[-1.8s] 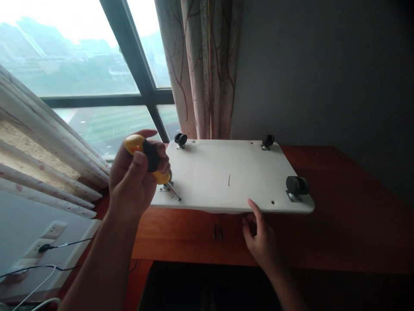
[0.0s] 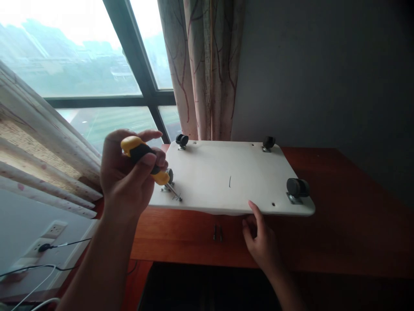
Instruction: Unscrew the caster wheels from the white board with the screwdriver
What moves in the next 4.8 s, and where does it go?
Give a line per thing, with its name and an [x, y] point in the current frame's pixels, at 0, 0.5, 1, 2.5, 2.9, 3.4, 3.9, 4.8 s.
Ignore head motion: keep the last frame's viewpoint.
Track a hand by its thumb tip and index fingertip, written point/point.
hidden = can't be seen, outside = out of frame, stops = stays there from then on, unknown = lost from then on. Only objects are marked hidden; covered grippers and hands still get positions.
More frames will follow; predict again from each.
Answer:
yellow and black screwdriver: [152, 167] [150, 168] [154, 165] [151, 168] [149, 165] [158, 171] [132, 168] [154, 171]
metal screw: [180, 200] [180, 200] [181, 200] [182, 199] [179, 200] [173, 204] [177, 201] [234, 242]
left hand: [151, 157]/[138, 136] [139, 149]/[142, 133] [123, 144]/[147, 128] [113, 152]/[144, 135] [119, 147]/[140, 132] [171, 168]/[147, 142] [142, 159]/[102, 134] [157, 161]/[136, 145]
right hand: [246, 224]/[248, 204] [246, 224]/[247, 203] [246, 224]/[247, 203] [246, 224]/[248, 203] [245, 227]/[247, 204] [183, 205]/[188, 194] [174, 201]/[180, 200] [237, 243]/[233, 245]

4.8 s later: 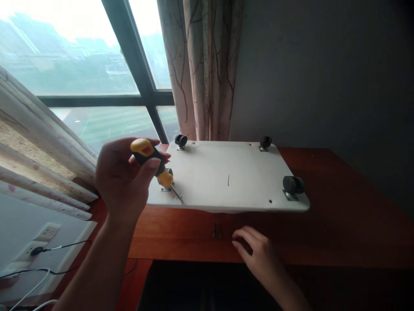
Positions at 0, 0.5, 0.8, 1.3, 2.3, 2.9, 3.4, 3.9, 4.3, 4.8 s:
yellow and black screwdriver: [158, 169] [158, 169] [156, 166] [176, 115] [186, 117] [192, 116] stops
metal screw: [233, 239] [222, 233] stops
left hand: [160, 160]/[141, 144] [160, 160]/[140, 143] [156, 156]/[139, 137] [178, 100]/[168, 90] [188, 104]/[183, 97] [196, 105]/[192, 97] [191, 97]/[190, 96] [186, 92]/[190, 101] [198, 97]/[192, 99] [188, 88]/[197, 101]
right hand: [236, 239]/[233, 242] [236, 237]/[228, 233] [251, 230]/[247, 211] [246, 223]/[249, 202] stops

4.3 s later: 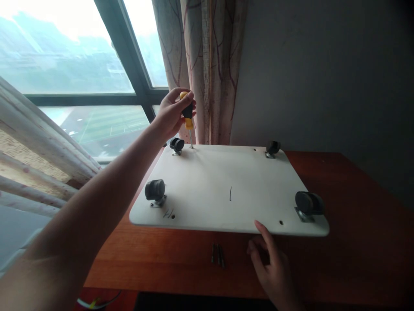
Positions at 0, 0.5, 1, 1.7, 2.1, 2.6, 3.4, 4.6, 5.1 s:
left hand: [195, 96]/[188, 98] [182, 85]/[194, 100] [192, 89]/[196, 96] [183, 85]/[185, 99] [190, 100]/[190, 93] [188, 112]/[194, 93] [191, 112]/[191, 94] [188, 107]/[186, 85] [187, 108]/[185, 88]

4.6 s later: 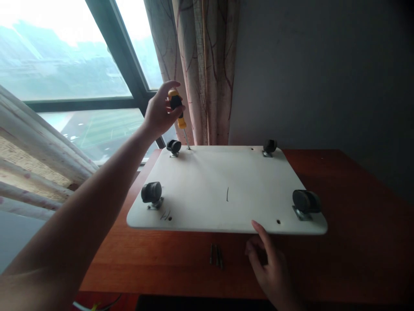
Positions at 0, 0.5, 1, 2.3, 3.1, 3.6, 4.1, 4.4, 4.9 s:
yellow and black screwdriver: [180, 116] [180, 116] [180, 118] [183, 118] [183, 118] [181, 120] [164, 123] [155, 143] [159, 151]
metal screw: [189, 148] [189, 147] [189, 147] [188, 148] [189, 148] [187, 149] [184, 150] [188, 149] [183, 166]
left hand: [183, 109]/[180, 87] [183, 110]/[180, 90] [184, 110]/[183, 89] [189, 114]/[187, 91] [189, 116]/[185, 85] [188, 114]/[184, 94] [172, 114]/[165, 94] [163, 131]/[157, 112] [166, 139]/[160, 124]
right hand: [251, 247]/[251, 223] [251, 247]/[251, 223] [251, 246]/[250, 223] [251, 247]/[251, 223] [251, 246]/[252, 223] [254, 248]/[253, 223] [211, 167]/[211, 164] [188, 151]/[193, 147] unknown

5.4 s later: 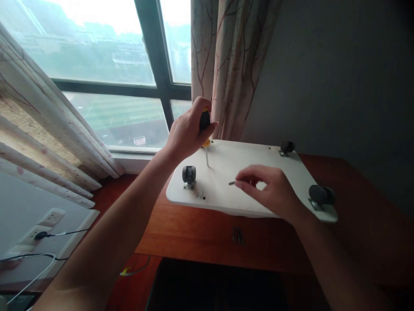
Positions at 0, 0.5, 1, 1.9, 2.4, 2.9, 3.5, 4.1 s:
yellow and black screwdriver: [205, 136] [206, 137] [205, 137] [276, 255] [297, 258] [285, 248] [276, 242] [265, 238]
metal screw: [232, 183] [253, 241] [252, 241] [252, 241] [252, 241] [252, 241] [252, 241] hidden
left hand: [212, 127]/[213, 110] [213, 127]/[212, 109] [211, 128]/[208, 110] [288, 288]/[294, 296] [217, 239]/[230, 233] [196, 237]/[206, 230] [213, 240]/[220, 234] [221, 239]/[228, 232]
right hand: [236, 182]/[236, 182] [254, 240]/[249, 242] [260, 246]/[252, 238] [282, 241]/[263, 230] [294, 257]/[286, 236] [287, 251]/[280, 241] [285, 247]/[273, 238] [270, 243]/[259, 232]

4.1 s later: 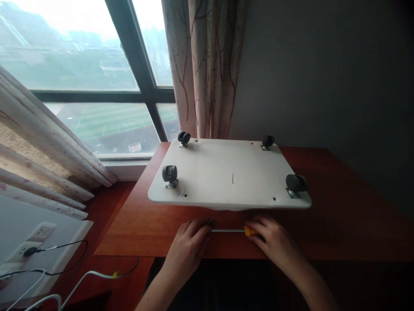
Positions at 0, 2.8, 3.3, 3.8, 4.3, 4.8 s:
white board with caster wheels: [229, 173] [228, 167] [229, 166] [230, 165] [227, 163] [224, 166]
white wavy-edged rail: [228, 208] hidden hidden [231, 168] [229, 169] [225, 188]
left hand: [205, 235]/[212, 227] [164, 152]/[165, 154] unknown
right hand: [254, 234]/[244, 225] [290, 166]/[287, 163] unknown

